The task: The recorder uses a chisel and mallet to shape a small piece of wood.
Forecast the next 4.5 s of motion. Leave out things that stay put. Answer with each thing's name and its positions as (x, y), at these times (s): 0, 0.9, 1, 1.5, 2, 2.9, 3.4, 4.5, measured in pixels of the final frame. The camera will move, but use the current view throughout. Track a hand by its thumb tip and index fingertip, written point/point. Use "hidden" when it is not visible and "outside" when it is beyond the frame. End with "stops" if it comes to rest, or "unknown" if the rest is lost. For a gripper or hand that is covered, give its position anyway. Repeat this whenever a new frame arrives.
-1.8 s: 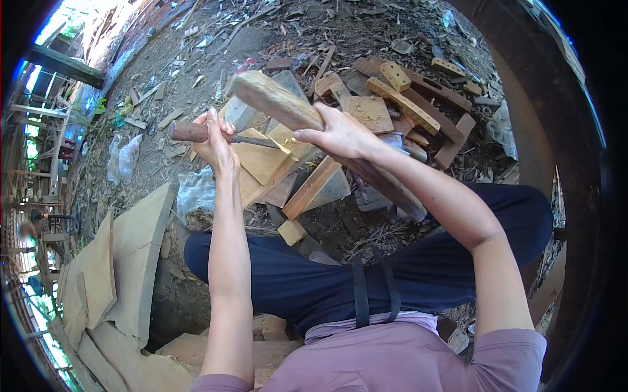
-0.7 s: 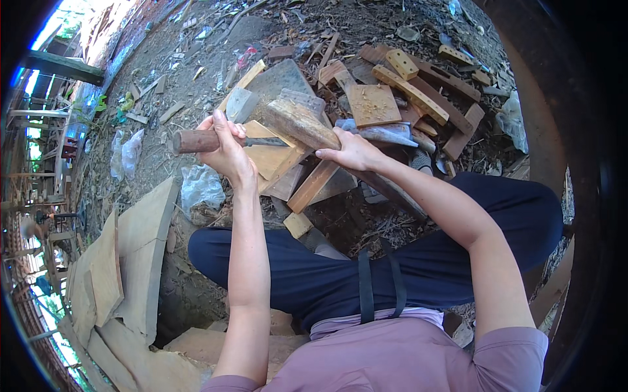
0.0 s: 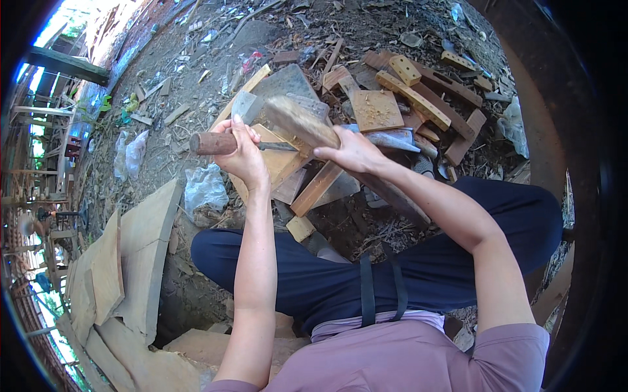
wood-handled chisel: (245, 145) hidden hidden hidden (229, 155) (235, 149) (241, 144) (232, 155)
long wooden club mallet: (316, 134) (220, 147) (177, 156) (205, 141) (234, 132) (319, 135) stops
left hand: (234, 117)/(236, 122) (245, 128)/(231, 126) (232, 142)/(224, 141) (247, 129)/(226, 126) (248, 127)/(234, 123) (205, 130)/(210, 131) (219, 108)/(224, 117) (187, 138)/(209, 139)
right hand: (317, 151)/(331, 134) (239, 163)/(239, 119) (203, 182)/(201, 131) (229, 163)/(229, 114) (253, 153)/(254, 110) (324, 154)/(340, 136) stops

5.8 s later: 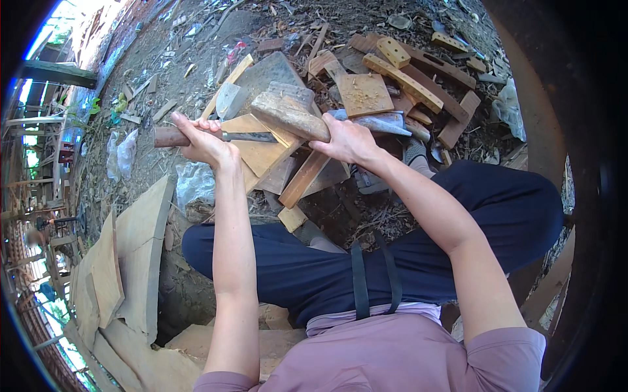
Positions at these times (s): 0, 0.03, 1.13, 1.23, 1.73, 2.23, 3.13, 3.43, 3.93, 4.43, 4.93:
wood-handled chisel: (220, 136) (220, 136) (228, 145) (229, 144) (229, 144) (227, 149) (224, 156) (222, 159) (223, 129) (220, 134) (221, 136)
long wooden club mallet: (307, 124) (307, 124) (307, 124) (307, 124) (305, 122) (194, 135) (306, 109) (312, 118) stops
left hand: (174, 113)/(190, 121) (174, 113)/(190, 121) (194, 126)/(209, 131) (199, 125)/(214, 131) (211, 119)/(219, 125) (230, 115)/(223, 115) (185, 150)/(199, 153) (182, 157)/(196, 160) (192, 102)/(204, 116) (188, 109)/(200, 121) (197, 108)/(210, 124)

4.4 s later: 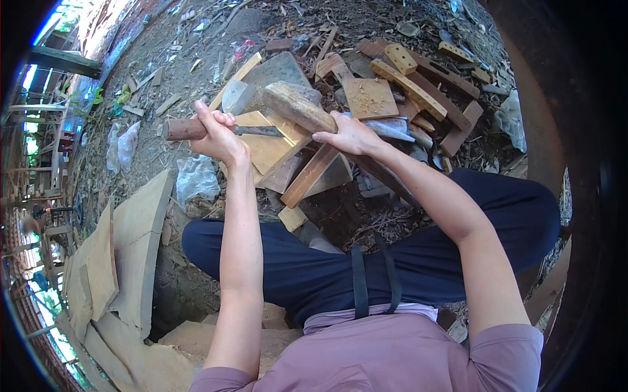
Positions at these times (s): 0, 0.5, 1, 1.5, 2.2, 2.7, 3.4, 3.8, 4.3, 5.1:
wood-handled chisel: (228, 129) (229, 131) (232, 134) (237, 125) (233, 131) (229, 136) (226, 149) (227, 129) (230, 133) hidden
long wooden club mallet: (314, 118) (315, 118) (317, 117) (321, 115) (210, 103) (248, 87) (315, 117) (311, 116) (311, 116) (196, 133)
left hand: (197, 102)/(209, 114) (207, 102)/(219, 118) (207, 106)/(219, 117) (230, 96)/(241, 111) (244, 105)/(230, 104) (211, 110)/(216, 116) (186, 149)/(198, 151) (195, 103)/(205, 117) (206, 107)/(218, 116) (234, 116)/(221, 115)
right hand: (316, 137)/(333, 120) (317, 137)/(334, 120) (319, 136)/(335, 122) (322, 134)/(338, 118) (228, 130)/(236, 80) (261, 113)/(268, 77) (318, 136)/(334, 118) (316, 136)/(332, 116) (316, 135)/(332, 116) (217, 147)/(216, 105)

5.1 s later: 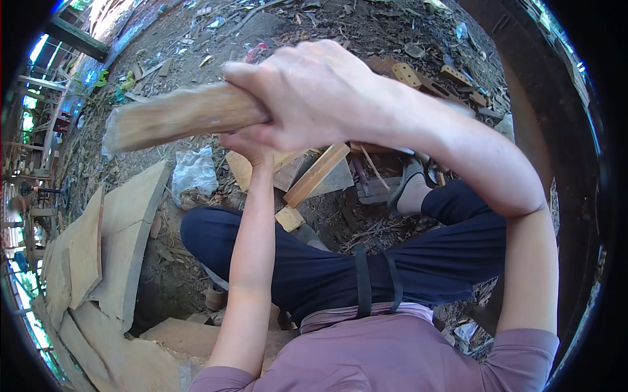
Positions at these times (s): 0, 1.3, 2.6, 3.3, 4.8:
wood-handled chisel: hidden (223, 125) (232, 119) (252, 120) (246, 141)
long wooden club mallet: (231, 108) (221, 81) (322, 123) (319, 123) (337, 98)
left hand: (248, 110)/(234, 108) (234, 107)/(223, 109) (196, 93)/(207, 106) (229, 86)/(238, 100) (206, 132)/(215, 137)
right hand: (250, 125)/(254, 85) (253, 107)/(255, 72) (325, 141)/(341, 129) (323, 142)/(339, 128) (338, 119)/(350, 104)

